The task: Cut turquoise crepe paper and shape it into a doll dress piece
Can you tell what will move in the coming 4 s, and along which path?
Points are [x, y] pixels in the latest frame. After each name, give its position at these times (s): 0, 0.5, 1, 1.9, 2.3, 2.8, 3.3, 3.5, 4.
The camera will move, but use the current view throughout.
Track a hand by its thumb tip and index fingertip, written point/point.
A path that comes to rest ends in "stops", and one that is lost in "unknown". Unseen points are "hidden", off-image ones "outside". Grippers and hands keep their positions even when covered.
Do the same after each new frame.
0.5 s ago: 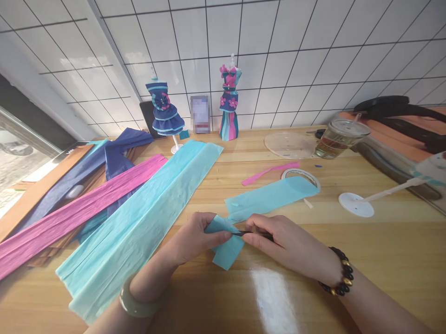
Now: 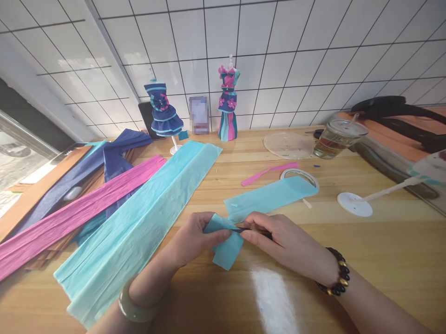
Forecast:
small dark thread snips: [252, 229] [252, 227] [251, 227] [249, 227] [250, 226] [250, 225] [259, 208] [254, 215] [256, 212]
right hand: [245, 231]/[249, 239] [245, 231]/[250, 239] [244, 228]/[251, 238] [242, 230]/[249, 238] [242, 228]/[250, 237] [243, 227]/[251, 238] [248, 210]/[244, 210] [238, 227]/[238, 211] [243, 220]/[241, 209]

